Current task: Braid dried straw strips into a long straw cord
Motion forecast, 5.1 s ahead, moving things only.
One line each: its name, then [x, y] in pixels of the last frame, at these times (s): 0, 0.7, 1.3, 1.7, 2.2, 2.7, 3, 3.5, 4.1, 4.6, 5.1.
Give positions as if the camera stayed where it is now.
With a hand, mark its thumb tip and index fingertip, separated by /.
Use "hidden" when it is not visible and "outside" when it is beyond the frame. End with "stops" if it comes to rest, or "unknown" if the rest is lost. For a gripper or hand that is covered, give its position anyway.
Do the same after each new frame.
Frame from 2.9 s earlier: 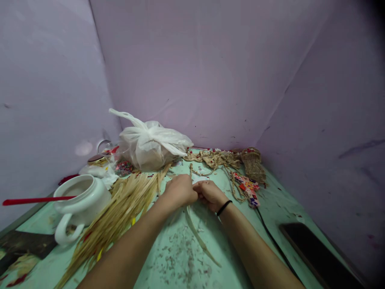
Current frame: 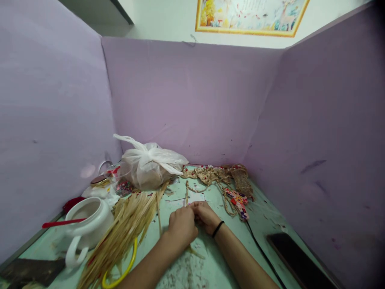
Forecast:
braided straw cord: [186, 197] [189, 205] stops
thin dried straw strip: [159, 213] [159, 213] [159, 213] [159, 213] [159, 213] [159, 213] [159, 217] [168, 230] [171, 228] [176, 224] [190, 244]
left hand: [190, 223]/[191, 218] [189, 213]/[189, 215] [188, 216]/[185, 216] [188, 213]/[185, 213] [189, 213]/[184, 216] [164, 195]/[161, 199] [161, 195]/[155, 199] [178, 215]/[179, 216] [182, 216]/[180, 218] [184, 213]/[182, 216] [187, 214]/[186, 214]
right hand: [190, 213]/[190, 211] [190, 215]/[191, 214] [194, 215]/[191, 216] [190, 222]/[189, 226] [188, 212]/[189, 215] [189, 212]/[193, 214] [189, 213]/[194, 214] [190, 212]/[191, 214] stops

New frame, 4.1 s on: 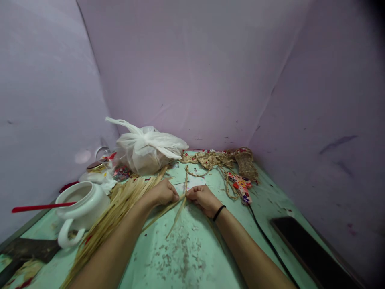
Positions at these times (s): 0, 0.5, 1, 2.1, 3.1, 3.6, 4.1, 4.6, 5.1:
thin dried straw strip: [161, 214] [166, 209] [180, 230] [203, 230] hidden hidden hidden hidden hidden
left hand: [179, 200]/[177, 203] [181, 197]/[179, 200] [184, 198]/[183, 198] [188, 199]/[187, 200] [187, 198]/[186, 199] [187, 197]/[180, 195] [188, 197]/[186, 198] [183, 200]/[183, 202] [177, 205]/[177, 208]

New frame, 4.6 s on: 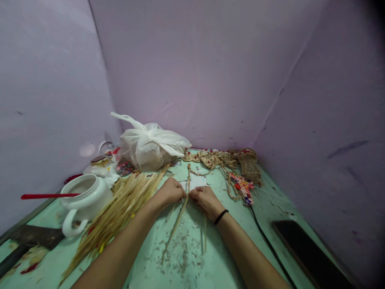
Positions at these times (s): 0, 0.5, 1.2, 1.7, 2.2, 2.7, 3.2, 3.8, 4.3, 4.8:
right hand: [191, 197]/[195, 200] [189, 196]/[191, 200] [188, 196]/[190, 200] [191, 198]/[191, 198] [190, 196]/[191, 198] [193, 198]/[195, 202] [191, 200]/[188, 205] [196, 197]/[194, 199] [190, 199]/[192, 201] [190, 199]/[191, 199]

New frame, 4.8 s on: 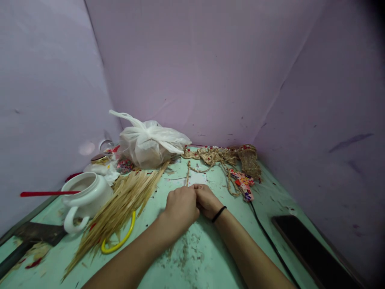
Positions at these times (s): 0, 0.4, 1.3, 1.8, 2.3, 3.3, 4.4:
braided straw cord: [188, 181] [187, 186] [186, 188] [186, 188] [188, 183] [187, 188] [184, 190]
right hand: [190, 196]/[191, 195] [186, 193]/[188, 193] [188, 203]/[187, 208] [187, 196]/[189, 197] [191, 198]/[192, 197] [192, 202]/[192, 205] [186, 198]/[188, 202]

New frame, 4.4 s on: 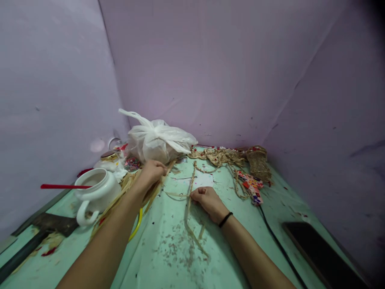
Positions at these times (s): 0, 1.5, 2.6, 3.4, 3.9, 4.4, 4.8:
long dried straw strip: [154, 193] [170, 209] [182, 203] [172, 242] [182, 245] [212, 241] [205, 241]
left hand: [166, 173]/[168, 173] [185, 195]/[186, 197] [187, 193]/[188, 197] [193, 196]/[191, 200] [191, 195]/[192, 199] [194, 194]/[194, 197] [192, 198]/[189, 199]

